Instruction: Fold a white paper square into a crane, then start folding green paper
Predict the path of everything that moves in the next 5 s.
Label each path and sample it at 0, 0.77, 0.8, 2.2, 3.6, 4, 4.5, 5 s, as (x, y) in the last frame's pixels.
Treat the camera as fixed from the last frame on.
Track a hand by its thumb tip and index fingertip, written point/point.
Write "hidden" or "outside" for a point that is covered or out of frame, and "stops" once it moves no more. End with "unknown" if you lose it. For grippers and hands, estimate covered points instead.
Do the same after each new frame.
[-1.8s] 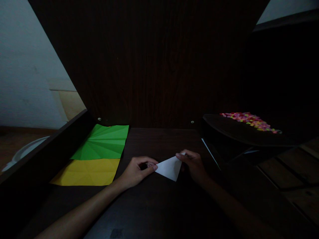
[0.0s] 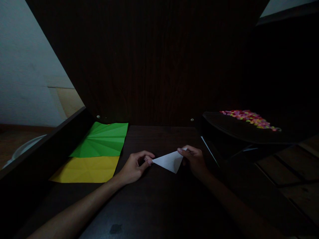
white origami paper: (170, 161) (167, 168) (167, 169) (162, 155) (161, 161) (161, 162) (162, 162) (158, 153)
left hand: (153, 160)/(155, 158) (157, 166)/(160, 161) (158, 167)/(160, 161) (158, 173)/(158, 159) (153, 159)/(152, 151) (153, 161)/(153, 151) (154, 157)/(153, 152) (146, 147)/(144, 149)
right hand: (178, 149)/(181, 155) (172, 153)/(175, 160) (171, 154)/(174, 161) (173, 150)/(163, 159) (168, 161)/(169, 165) (168, 161)/(168, 164) (168, 158)/(170, 163) (165, 163)/(169, 168)

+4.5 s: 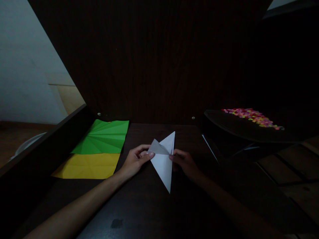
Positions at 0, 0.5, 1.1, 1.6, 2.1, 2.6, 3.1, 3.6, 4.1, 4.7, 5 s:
white origami paper: (163, 159) (158, 150) (164, 154) (164, 157) (163, 151) (163, 147) (160, 146) (157, 159) (158, 157) (162, 149) (160, 146)
left hand: (155, 154)/(154, 149) (147, 145)/(145, 147) (158, 156)/(158, 152) (160, 173)/(159, 144) (147, 148)/(140, 137) (145, 154)/(147, 145) (144, 150)/(141, 138) (144, 145)/(136, 132) (140, 145)/(142, 139) (140, 142)/(135, 130) (147, 147)/(141, 134)
right hand: (168, 156)/(171, 161) (165, 161)/(169, 166) (165, 163)/(171, 168) (164, 170)/(163, 169) (171, 157)/(172, 159) (181, 143)/(186, 141) (182, 145)/(188, 130) (190, 141)/(183, 135) (178, 153)/(177, 149) (182, 143)/(184, 144) (181, 143)/(183, 144)

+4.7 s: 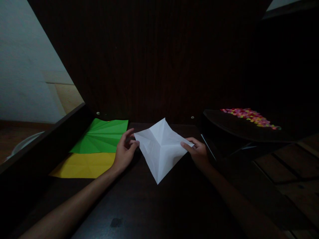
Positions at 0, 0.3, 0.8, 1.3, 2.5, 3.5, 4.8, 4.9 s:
white origami paper: (161, 148) (159, 145) (158, 140) (150, 133) (167, 140) (161, 149) stops
left hand: (139, 141)/(134, 130) (146, 146)/(141, 133) (151, 154)/(150, 147) (147, 148)/(142, 135) (134, 135)/(145, 158) (140, 140)/(137, 139) (158, 174)/(161, 154) (158, 175)/(162, 154)
right hand: (181, 143)/(183, 143) (180, 143)/(182, 144) (180, 144)/(182, 145) (184, 142)/(190, 130) (189, 137)/(185, 138) (181, 140)/(181, 142) (172, 152)/(173, 149) (171, 154)/(172, 151)

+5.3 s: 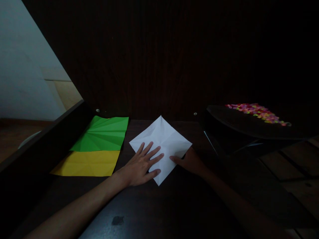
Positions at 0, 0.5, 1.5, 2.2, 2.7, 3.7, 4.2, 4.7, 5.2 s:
white origami paper: (161, 145) (161, 145) (158, 143) (158, 149) (157, 149) (160, 158) stops
left hand: (160, 173)/(166, 156) (160, 173)/(165, 155) (161, 171)/(160, 147) (159, 171)/(161, 151) (159, 166)/(161, 153) (161, 170)/(162, 152) (162, 172)/(163, 157) (161, 170)/(160, 162) (159, 170)/(157, 165)
right hand: (171, 157)/(171, 148) (170, 158)/(167, 149) (167, 163)/(162, 157) (170, 171)/(161, 153) (166, 161)/(159, 152) (171, 161)/(165, 160) (175, 163)/(170, 149) (174, 160)/(160, 148) (167, 174)/(161, 150)

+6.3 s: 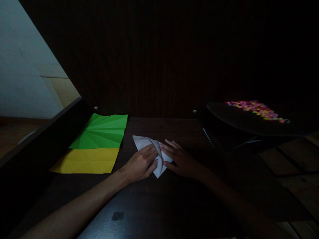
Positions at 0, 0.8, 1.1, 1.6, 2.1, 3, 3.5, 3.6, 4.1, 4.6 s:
white origami paper: (157, 155) (158, 153) (157, 150) (161, 157) (160, 160) stops
left hand: (158, 161)/(160, 157) (157, 163)/(163, 153) (160, 165)/(167, 160) (162, 168)/(164, 167) (149, 155)/(155, 150) (155, 163)/(160, 151) (155, 163)/(159, 150) (153, 160)/(156, 140) (148, 150)/(155, 143) (156, 164)/(160, 149)
right hand: (165, 164)/(158, 147) (162, 160)/(157, 150) (163, 152)/(161, 141) (168, 150)/(162, 138) (170, 157)/(158, 146) (168, 164)/(164, 141) (167, 158)/(158, 150) (166, 159)/(157, 151) (163, 165)/(154, 159) (161, 170)/(158, 147)

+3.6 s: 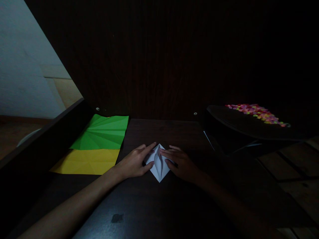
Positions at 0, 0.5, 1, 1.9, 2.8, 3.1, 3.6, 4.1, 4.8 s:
left hand: (153, 162)/(157, 142) (148, 152)/(156, 145) (156, 167)/(161, 151) (161, 174)/(162, 149) (157, 177)/(159, 151) (154, 173)/(158, 152) (149, 170)/(158, 153) (148, 168)/(154, 156) (148, 164)/(152, 154)
right hand: (167, 161)/(158, 153) (163, 167)/(154, 161) (161, 172)/(158, 149) (160, 178)/(159, 148) (167, 163)/(161, 148) (173, 161)/(167, 154) (175, 167)/(169, 157) (175, 166)/(172, 161) (175, 164)/(170, 157)

